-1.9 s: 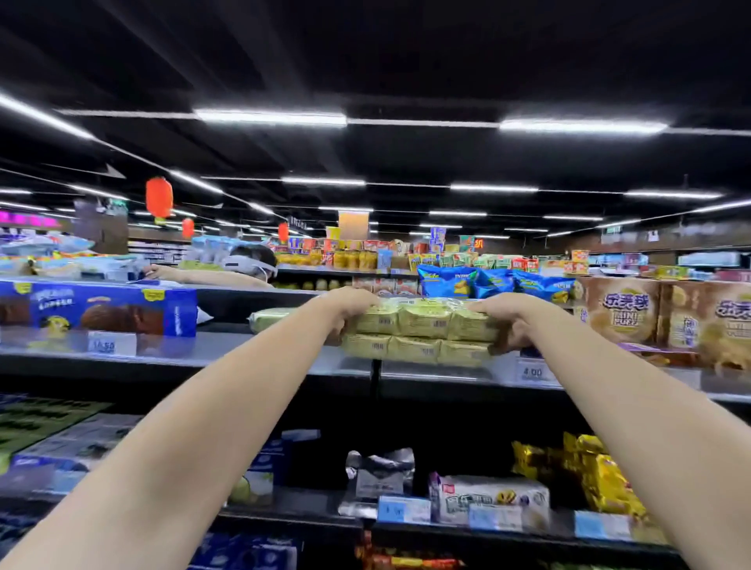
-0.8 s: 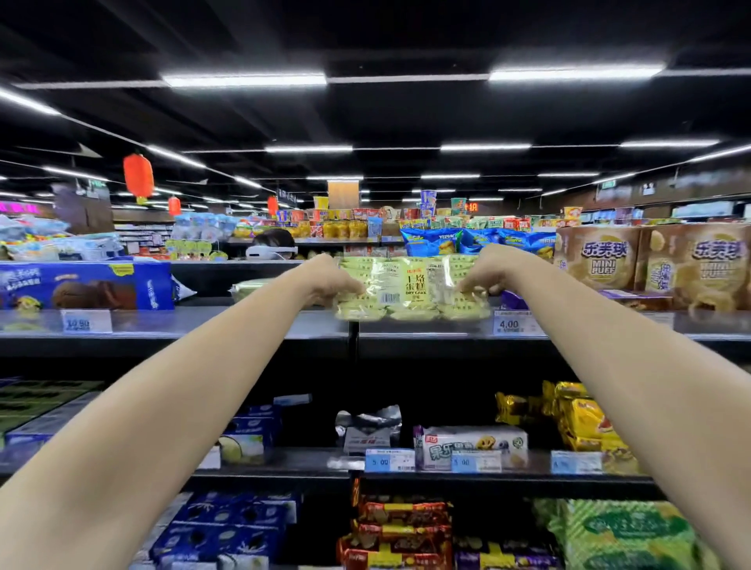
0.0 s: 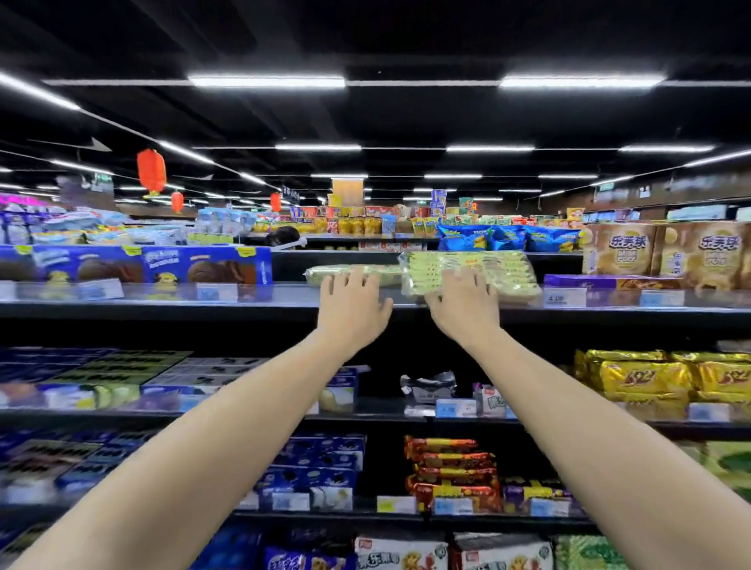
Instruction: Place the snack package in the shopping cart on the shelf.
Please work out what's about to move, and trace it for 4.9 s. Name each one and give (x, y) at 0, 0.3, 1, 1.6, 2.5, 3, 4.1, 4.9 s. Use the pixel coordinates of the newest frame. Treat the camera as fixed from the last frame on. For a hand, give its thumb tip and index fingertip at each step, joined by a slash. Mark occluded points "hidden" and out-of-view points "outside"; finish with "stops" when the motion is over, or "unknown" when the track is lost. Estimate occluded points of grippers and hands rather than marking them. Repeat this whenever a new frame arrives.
left hand: (390, 298)/(373, 283) (204, 405)/(198, 384) outside unknown
right hand: (430, 292)/(447, 276) (252, 382)/(267, 355) outside outside outside outside outside outside

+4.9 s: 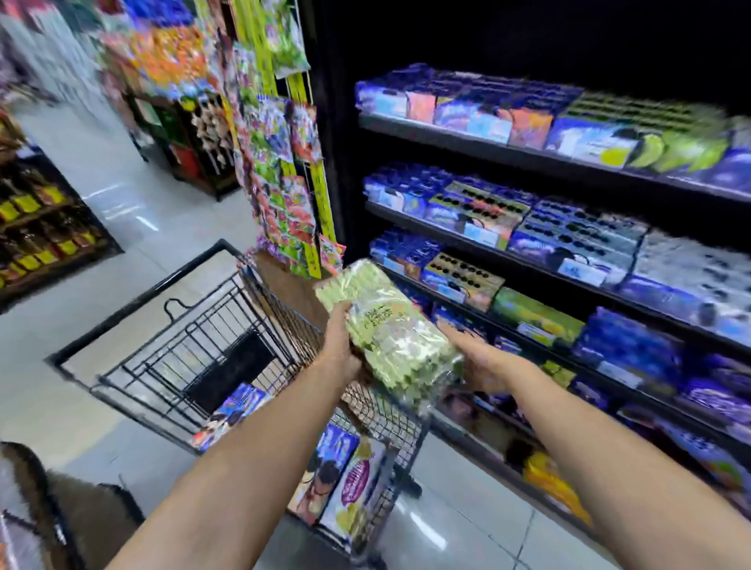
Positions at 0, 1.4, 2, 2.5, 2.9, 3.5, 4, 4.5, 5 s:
pale green cake multipack: (388, 333) outside hidden hidden hidden outside outside stops
left hand: (357, 300)/(378, 307) outside unknown

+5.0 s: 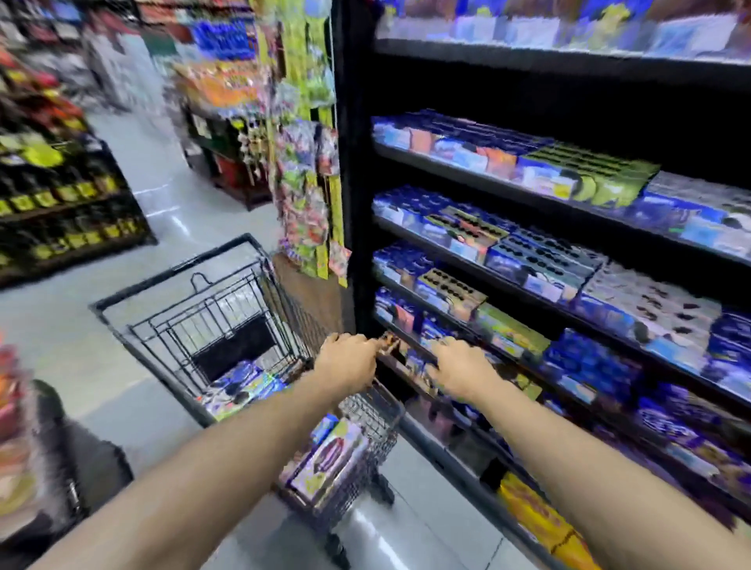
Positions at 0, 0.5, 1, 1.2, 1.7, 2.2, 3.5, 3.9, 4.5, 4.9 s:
white and purple biscuit pack: (327, 460) (327, 460) (327, 460) (327, 460) (324, 458) (316, 451) outside outside outside hidden
left hand: (370, 360)/(372, 353) (253, 366)/(271, 359) (293, 402)/(292, 399) (301, 417)/(300, 414) (292, 448)/(312, 429) (286, 441)/(308, 428) outside outside outside unknown
right hand: (425, 367)/(427, 348) (319, 365)/(321, 353) (339, 409)/(347, 396) (342, 422)/(348, 413) (333, 436)/(355, 420) (320, 429)/(343, 423) outside outside unknown

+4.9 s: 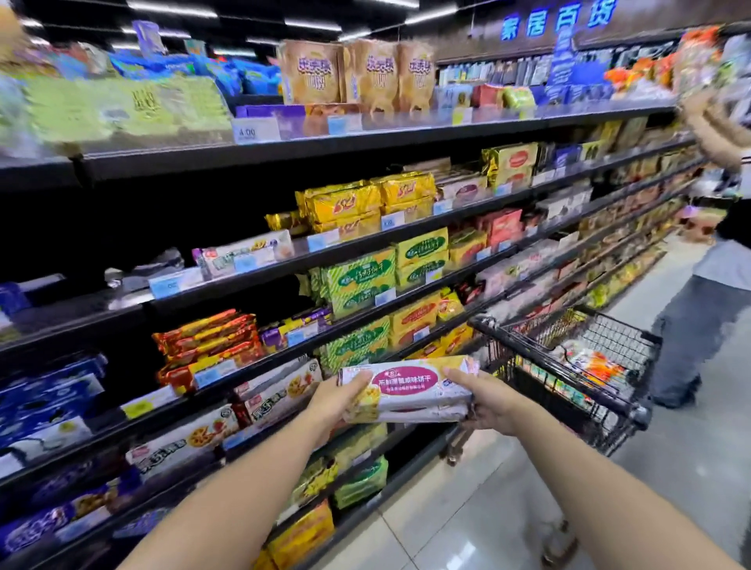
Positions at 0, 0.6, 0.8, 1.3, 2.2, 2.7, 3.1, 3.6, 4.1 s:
white and purple biscuit pack: (408, 389) (464, 298) (475, 276) (523, 211) (488, 156) (484, 153) (472, 161) (473, 161) (479, 160)
left hand: (371, 371)/(354, 383) (429, 289)/(423, 306) (441, 264)/(428, 285) (496, 217)/(487, 217) (465, 166)/(441, 154) (460, 159)/(444, 158) (447, 169)/(430, 163) (447, 173)/(431, 157) (489, 204)/(476, 189)
right hand: (440, 372)/(444, 383) (491, 286)/(495, 289) (506, 261)/(503, 273) (540, 217)/(535, 216) (496, 171)/(495, 154) (494, 162)/(497, 144) (490, 167)/(490, 162) (488, 168)/(488, 165) (505, 202)/(499, 191)

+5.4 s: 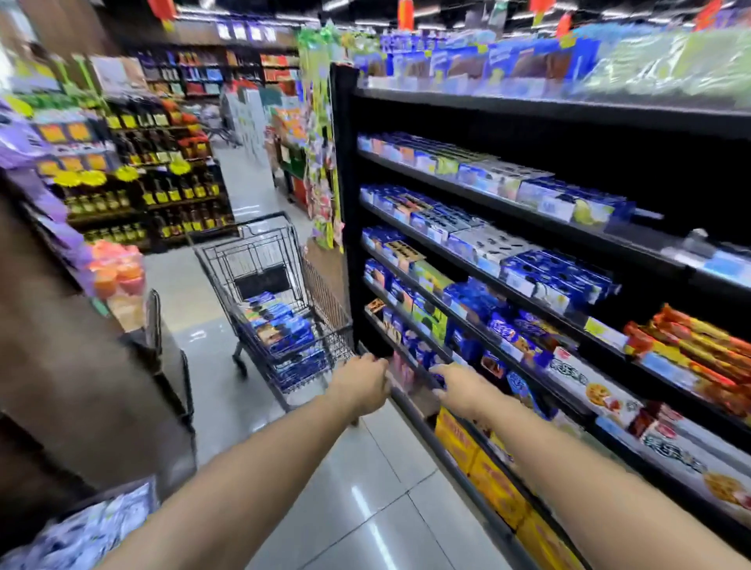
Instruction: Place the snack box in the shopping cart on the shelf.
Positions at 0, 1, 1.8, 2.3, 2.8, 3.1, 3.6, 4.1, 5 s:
blue and brown Oreo boxes: hidden (284, 338) (284, 338) (284, 338) (284, 338) (284, 338) (282, 338) (293, 295) (335, 198)
left hand: (386, 381)/(380, 368) (288, 308)/(284, 304) (272, 276)/(273, 275) (283, 286)/(283, 288) (281, 322)/(295, 321) (282, 327)/(294, 325) (277, 320)/(294, 322) (305, 270)/(311, 276) (330, 185)/(331, 192)
right hand: (432, 390)/(433, 378) (323, 303)/(319, 295) (302, 277)/(307, 275) (304, 295)/(311, 297) (295, 321)/(313, 327) (292, 318)/(309, 333) (279, 319)/(302, 338) (285, 288)/(304, 296) (336, 202)/(356, 218)

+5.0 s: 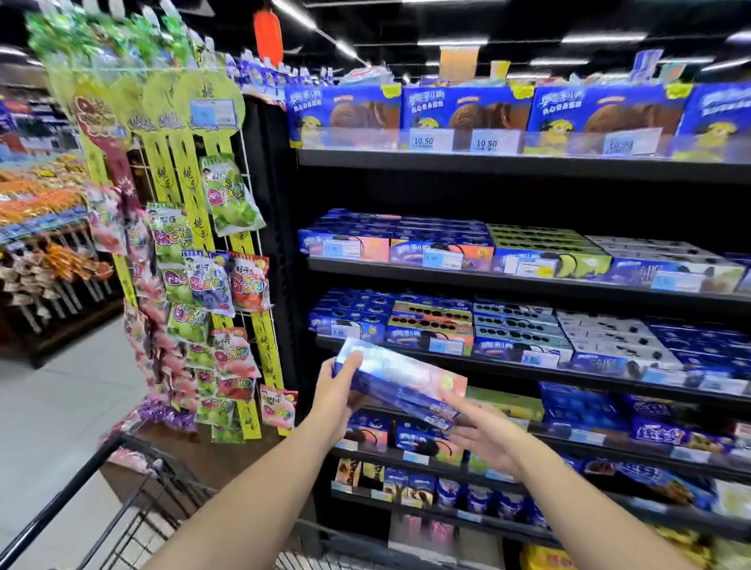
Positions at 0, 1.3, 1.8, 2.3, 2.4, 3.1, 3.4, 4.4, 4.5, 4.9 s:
blue and brown Oreo boxes: (401, 382) (366, 405) (369, 382) (365, 373) (362, 374) (351, 374) (351, 374) hidden hidden hidden
left hand: (361, 358)/(354, 366) (332, 416)/(334, 394) (339, 390)/(339, 373) (336, 375)/(326, 357) (334, 378)/(325, 357) (344, 415)/(344, 404) (333, 505)/(334, 493) outside outside outside
right hand: (440, 398)/(449, 397) (395, 431)/(411, 388) (392, 402)/(403, 373) (385, 390)/(403, 356) (381, 388)/(397, 357) (380, 409)/(387, 394) (364, 497)/(368, 482) outside outside outside

